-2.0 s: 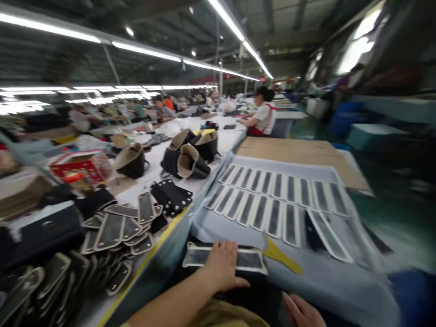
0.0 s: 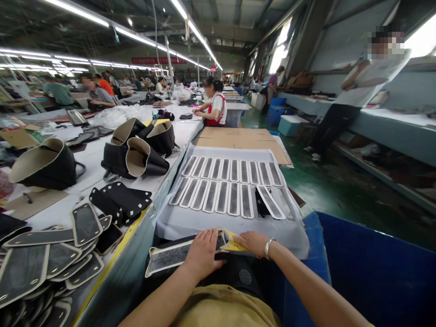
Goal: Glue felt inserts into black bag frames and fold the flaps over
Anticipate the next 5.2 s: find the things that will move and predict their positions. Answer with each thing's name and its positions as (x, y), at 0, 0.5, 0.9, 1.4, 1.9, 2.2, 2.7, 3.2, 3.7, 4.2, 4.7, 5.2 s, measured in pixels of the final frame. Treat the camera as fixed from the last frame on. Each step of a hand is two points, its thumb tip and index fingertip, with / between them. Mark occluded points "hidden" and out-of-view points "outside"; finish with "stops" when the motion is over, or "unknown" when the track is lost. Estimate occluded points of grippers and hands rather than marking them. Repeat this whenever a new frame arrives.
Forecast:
yellow plastic scraper: (237, 243) (239, 233) (234, 236) (231, 232) (231, 228) (231, 226) (230, 225) (230, 227) (230, 226) (230, 233) (231, 239) (237, 219)
right hand: (233, 237)/(242, 249) (234, 225)/(240, 232) (225, 226)/(231, 231) (224, 223)/(228, 228) (222, 220)/(227, 227) (219, 224)/(224, 226) (218, 222)/(224, 227) (218, 222)/(224, 228) (217, 222)/(224, 228) (218, 223)/(224, 231) (217, 229)/(223, 236) (236, 201)/(227, 216)

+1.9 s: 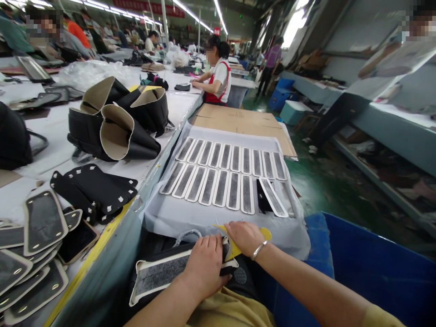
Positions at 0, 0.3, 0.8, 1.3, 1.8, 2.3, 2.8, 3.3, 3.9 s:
black bag with grey felt base: (180, 271) (181, 268) (183, 271) (182, 270) (183, 269) (183, 271) (183, 269) (179, 270) (187, 263)
yellow plastic scraper: (240, 240) (239, 237) (238, 236) (238, 237) (239, 238) (238, 247) (240, 254) (257, 239) (224, 234)
right hand: (226, 226)/(231, 232) (223, 229)/(227, 229) (221, 227)/(227, 231) (221, 228)/(226, 232) (220, 228)/(227, 233) (222, 229)/(227, 236) (220, 236)/(226, 242) (253, 209)/(237, 225) (219, 206)/(210, 224)

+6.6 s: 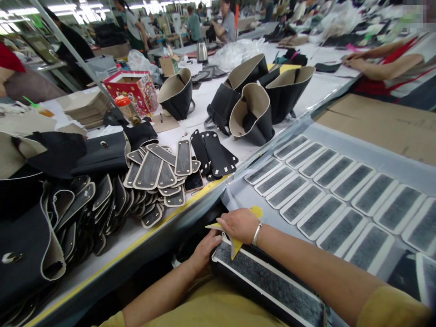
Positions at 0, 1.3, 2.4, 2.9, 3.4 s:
black bag with grey felt base: (264, 281) (270, 279) (247, 272) (248, 266) (261, 278)
yellow plastic scraper: (237, 232) (244, 232) (238, 223) (227, 213) hidden
left hand: (221, 235)/(228, 225) (219, 231)/(230, 232) (225, 230)/(235, 233) (217, 231)/(228, 227) (234, 252)/(238, 225)
right hand: (217, 220)/(226, 225) (224, 228)/(230, 231) (240, 198)/(226, 216) (233, 190)/(219, 207) unknown

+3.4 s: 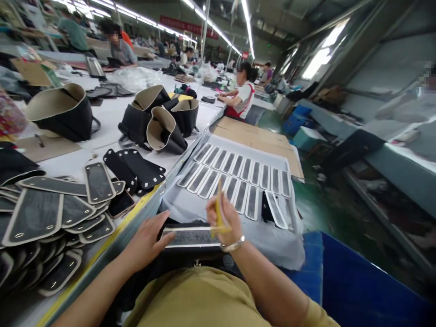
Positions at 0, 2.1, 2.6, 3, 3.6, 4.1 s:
black bag with grey felt base: (198, 241) (233, 248) (216, 225) (213, 226) (207, 228) (225, 238)
yellow plastic scraper: hidden hidden (235, 262) (221, 266) (253, 258) hidden
left hand: (175, 235)/(174, 217) (234, 259)/(259, 241) (218, 228)/(239, 237) unknown

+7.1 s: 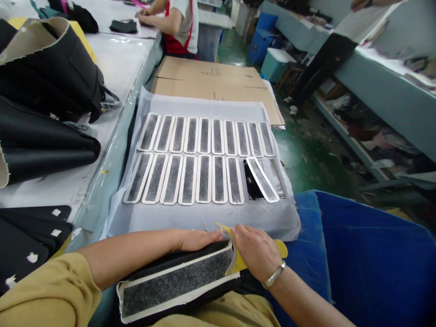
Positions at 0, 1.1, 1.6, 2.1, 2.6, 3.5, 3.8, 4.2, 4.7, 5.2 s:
black bag with grey felt base: hidden (181, 279) (184, 283) (186, 280) (185, 279) (188, 281) (184, 283) (185, 281) (181, 288) (171, 295)
yellow plastic scraper: (247, 252) (244, 233) (247, 234) (247, 234) (246, 236) (250, 252) (258, 273) (306, 257) (225, 280) (183, 271)
right hand: (233, 231)/(237, 239) (222, 227)/(228, 227) (223, 234)/(228, 232) (223, 234)/(229, 233) (223, 233)/(230, 233) (229, 246)/(233, 250) (237, 253)/(234, 242) (307, 225)/(274, 226) (227, 239)/(210, 250) (155, 260)/(170, 258)

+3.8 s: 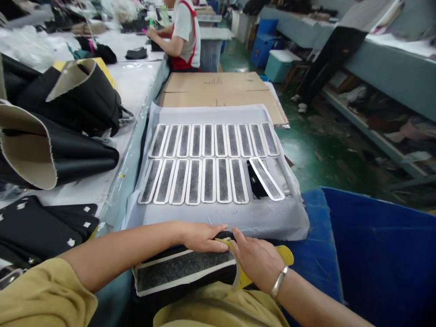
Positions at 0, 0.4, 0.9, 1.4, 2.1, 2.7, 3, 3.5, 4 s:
black bag with grey felt base: (186, 267) (187, 266) (184, 271) (175, 276) (174, 280) (172, 275) (175, 271) (178, 270) (179, 270)
yellow plastic scraper: (253, 262) (286, 238) (214, 255) (184, 255) (145, 252) (138, 250) (142, 250) (148, 249) (147, 250)
left hand: (228, 251)/(229, 232) (224, 236)/(231, 237) (214, 236)/(211, 242) (110, 267)/(142, 255) (105, 276)/(138, 259) (98, 280)/(137, 257) (105, 275)/(137, 257) stops
right hand: (234, 243)/(233, 235) (286, 210)/(259, 213) (213, 220)/(203, 232) (161, 244)/(174, 246) (114, 259)/(138, 249) (106, 270)/(133, 254) (111, 265)/(136, 253) (120, 259)/(140, 253) (118, 263)/(137, 255)

